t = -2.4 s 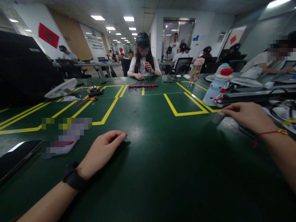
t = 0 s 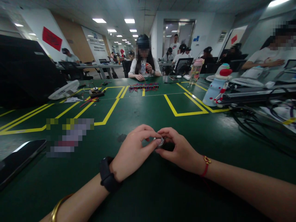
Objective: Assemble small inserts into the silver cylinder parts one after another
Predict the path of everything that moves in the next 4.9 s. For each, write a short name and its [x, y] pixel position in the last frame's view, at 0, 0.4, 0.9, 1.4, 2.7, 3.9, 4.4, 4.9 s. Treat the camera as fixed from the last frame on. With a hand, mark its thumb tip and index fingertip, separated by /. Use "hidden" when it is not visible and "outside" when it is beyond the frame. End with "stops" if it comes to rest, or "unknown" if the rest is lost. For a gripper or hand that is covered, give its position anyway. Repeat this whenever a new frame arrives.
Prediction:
silver metal cylinder: [159, 142] [161, 142] [176, 131] [224, 118] [225, 118] [201, 117] [157, 143] [159, 142]
small dark metal insert: [155, 148] [155, 148] [155, 148] [155, 148] hidden hidden [157, 140] [154, 131]
left hand: [160, 138]/[162, 137] [154, 148]/[153, 148] [147, 143]/[146, 134] [121, 125]/[125, 129] [121, 130]/[125, 133] [124, 132]/[126, 134] [137, 136]/[140, 133] [152, 134]/[155, 134]
right hand: [159, 151]/[157, 134] [162, 150]/[158, 135] [176, 136]/[175, 124] [209, 120]/[216, 109] [230, 111]/[233, 112] [203, 119]/[203, 111] [159, 153]/[157, 130] [160, 152]/[157, 133]

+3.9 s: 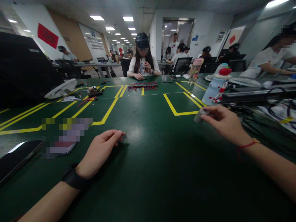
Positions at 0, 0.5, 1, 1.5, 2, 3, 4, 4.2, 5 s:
silver metal cylinder: [200, 116] [157, 143] [159, 142] [166, 138] [225, 117] [224, 118] [224, 118] [224, 118] [177, 134]
small dark metal insert: hidden [157, 139] [155, 131] [154, 139] [153, 147] hidden hidden hidden hidden
left hand: [123, 132]/[126, 134] [137, 136]/[140, 133] [152, 134]/[155, 134] [153, 146]/[155, 142] [122, 132]/[124, 134] [126, 136]/[128, 140] [126, 138]/[128, 140] stops
right hand: [203, 119]/[203, 111] [159, 152]/[157, 130] [161, 151]/[157, 133] [167, 141]/[166, 128] [218, 118]/[229, 107] [227, 111]/[227, 110] [227, 112]/[232, 113] [227, 113]/[230, 112] [183, 135]/[181, 125]

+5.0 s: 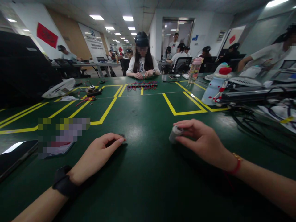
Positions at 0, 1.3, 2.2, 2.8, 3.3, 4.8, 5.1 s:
silver metal cylinder: [175, 134] [159, 143] [218, 117] [218, 117] [218, 117] [159, 142] [156, 143]
left hand: [125, 139]/[126, 141] [153, 149]/[153, 147] [123, 135]/[124, 139] [126, 138]/[127, 140] [126, 139]/[127, 141] [125, 140]/[126, 142] [132, 138]/[134, 136]
right hand: [181, 136]/[180, 125] [162, 150]/[158, 133] [152, 156]/[151, 152] [223, 110]/[224, 111] [221, 110]/[223, 111] [161, 150]/[158, 137] [156, 154]/[154, 133]

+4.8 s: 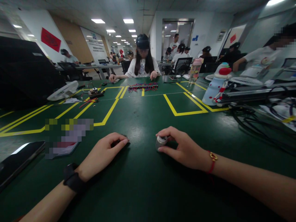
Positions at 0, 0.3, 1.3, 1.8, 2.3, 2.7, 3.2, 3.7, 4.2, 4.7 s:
silver metal cylinder: [161, 142] [158, 143] [160, 143] [211, 115] [222, 117] [222, 117] [222, 117] [222, 117] [221, 117] [200, 119]
small dark metal insert: hidden [158, 140] [156, 146] [155, 149] [155, 149] hidden hidden hidden hidden hidden
left hand: [128, 141]/[129, 142] [135, 139]/[137, 137] [158, 150]/[158, 146] [126, 136]/[129, 134] [123, 134]/[124, 135] [124, 134]/[124, 137] [126, 137]/[127, 139] stops
right hand: [163, 150]/[160, 137] [158, 154]/[156, 134] [159, 153]/[159, 139] [206, 119]/[211, 112] [163, 152]/[160, 138] [205, 111]/[204, 110] [225, 106]/[227, 109] [225, 110]/[229, 110] [222, 114]/[228, 112] [201, 122]/[204, 115]

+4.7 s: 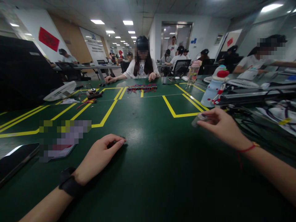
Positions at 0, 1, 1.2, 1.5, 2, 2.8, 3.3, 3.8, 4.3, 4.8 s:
silver metal cylinder: [198, 120] [160, 145] [160, 144] [160, 144] [174, 131] [222, 118] stops
small dark metal insert: hidden [151, 140] [152, 142] [152, 145] [153, 150] hidden hidden hidden hidden hidden
left hand: [125, 140]/[126, 142] [151, 141]/[153, 141] [153, 148]/[155, 148] [153, 149]/[155, 148] [142, 141]/[146, 139] [120, 136]/[121, 137] [122, 137]/[123, 139] stops
right hand: [199, 124]/[203, 116] [161, 155]/[159, 141] [162, 153]/[160, 140] [162, 153]/[159, 139] [175, 137]/[175, 123] [154, 154]/[153, 147] [225, 112]/[225, 112] [226, 111]/[228, 111] stops

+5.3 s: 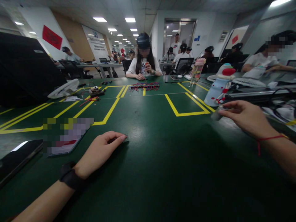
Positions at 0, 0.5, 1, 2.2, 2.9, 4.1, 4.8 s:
silver metal cylinder: [217, 114] [160, 143] [160, 143] [227, 118] [227, 118] [227, 118] [200, 118]
small dark metal insert: hidden [160, 140] [157, 132] [156, 147] hidden hidden hidden
left hand: [126, 136]/[128, 138] [132, 138]/[133, 138] [155, 133]/[157, 133] [125, 132]/[126, 134] [129, 135]/[129, 138] [128, 137]/[129, 139] [129, 137]/[129, 139]
right hand: [217, 114]/[221, 108] [162, 153]/[158, 135] [163, 152]/[158, 136] [189, 135]/[188, 121] [231, 114]/[232, 112] unknown

